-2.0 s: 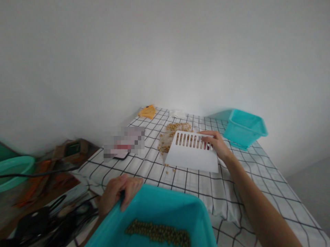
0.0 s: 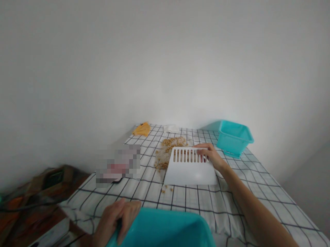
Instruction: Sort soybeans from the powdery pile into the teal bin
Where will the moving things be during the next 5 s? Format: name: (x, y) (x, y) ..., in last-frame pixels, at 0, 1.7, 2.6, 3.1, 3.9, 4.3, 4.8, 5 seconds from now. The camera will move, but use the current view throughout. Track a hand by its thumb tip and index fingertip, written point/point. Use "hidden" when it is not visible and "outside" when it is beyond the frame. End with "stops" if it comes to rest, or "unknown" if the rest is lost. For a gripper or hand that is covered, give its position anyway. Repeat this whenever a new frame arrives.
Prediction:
white slotted plastic scraper: (190, 165) (186, 171) (185, 188) (192, 148) (201, 145) (200, 145) stops
teal plastic bin with soybeans: (162, 232) (164, 226) (164, 231) (160, 240) outside outside stops
left hand: (126, 199)/(120, 245) (126, 197)/(124, 237) (126, 195)/(123, 240) (125, 195)/(120, 244) stops
right hand: (197, 153)/(192, 152) (193, 156)/(188, 155) (194, 172)/(187, 173) (203, 141)/(200, 141) (208, 141)/(206, 140) (201, 147)/(200, 141) stops

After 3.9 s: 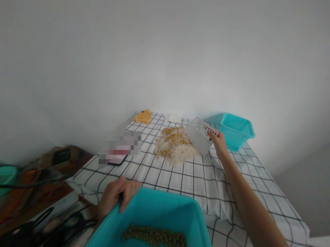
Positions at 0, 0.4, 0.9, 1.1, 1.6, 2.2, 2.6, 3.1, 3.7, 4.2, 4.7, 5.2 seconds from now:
white slotted plastic scraper: (201, 136) (200, 136) (199, 136) (198, 134) (181, 146) (181, 146) (188, 142) (195, 138) (181, 150) (168, 158) (190, 135) (180, 148)
teal plastic bin with soybeans: (154, 224) (152, 225) (151, 227) (152, 227) (150, 226) (151, 224) (151, 225) (152, 225) (147, 226) (145, 229) (142, 232) (151, 226)
right hand: (208, 132)/(206, 131) (200, 137)/(199, 132) (200, 137)/(199, 133) (201, 137)/(199, 132) (193, 151)/(187, 145) (187, 150)/(183, 144) (196, 145)/(193, 142) (202, 140)/(199, 135) (190, 151)/(186, 146) (175, 163)/(170, 156) (198, 136)/(195, 131) (188, 150)/(185, 146)

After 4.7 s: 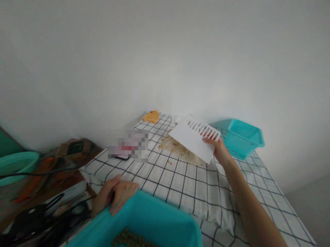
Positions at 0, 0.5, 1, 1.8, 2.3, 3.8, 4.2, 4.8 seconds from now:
white slotted plastic scraper: (195, 138) (184, 150) (184, 165) (201, 138) (200, 138) (189, 145) (182, 151) (180, 162)
teal plastic bin with soybeans: (142, 226) (151, 222) (149, 229) (157, 219) (161, 216) hidden (157, 222) (159, 236)
left hand: (122, 174)/(107, 211) (133, 169)/(123, 202) (123, 184)/(113, 221) (138, 166)/(131, 197) (140, 165)/(133, 196) unknown
right hand: (203, 139)/(201, 134) (192, 152)/(189, 148) (196, 163)/(192, 157) (210, 137)/(208, 134) (207, 139)/(205, 136) (197, 146)/(195, 143) (191, 154)/(189, 149) (192, 164)/(189, 159)

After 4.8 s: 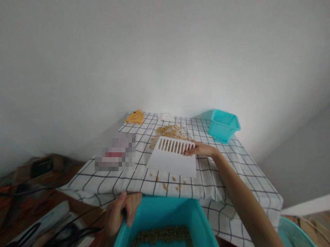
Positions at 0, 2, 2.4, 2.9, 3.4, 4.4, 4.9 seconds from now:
white slotted plastic scraper: (173, 156) (198, 127) (196, 129) (199, 128) (200, 130) (191, 130) (195, 129)
teal plastic bin with soybeans: (165, 226) (165, 221) (164, 216) (166, 205) (166, 203) (166, 200) (166, 200)
left hand: (125, 191)/(129, 225) (126, 191)/(125, 226) (124, 185)/(121, 219) (135, 175)/(133, 203) unknown
right hand: (185, 156)/(181, 152) (207, 125)/(205, 125) (205, 126)/(203, 127) (210, 125)/(204, 127) (208, 129)/(207, 128) (201, 127)/(199, 128) (206, 126)/(204, 125)

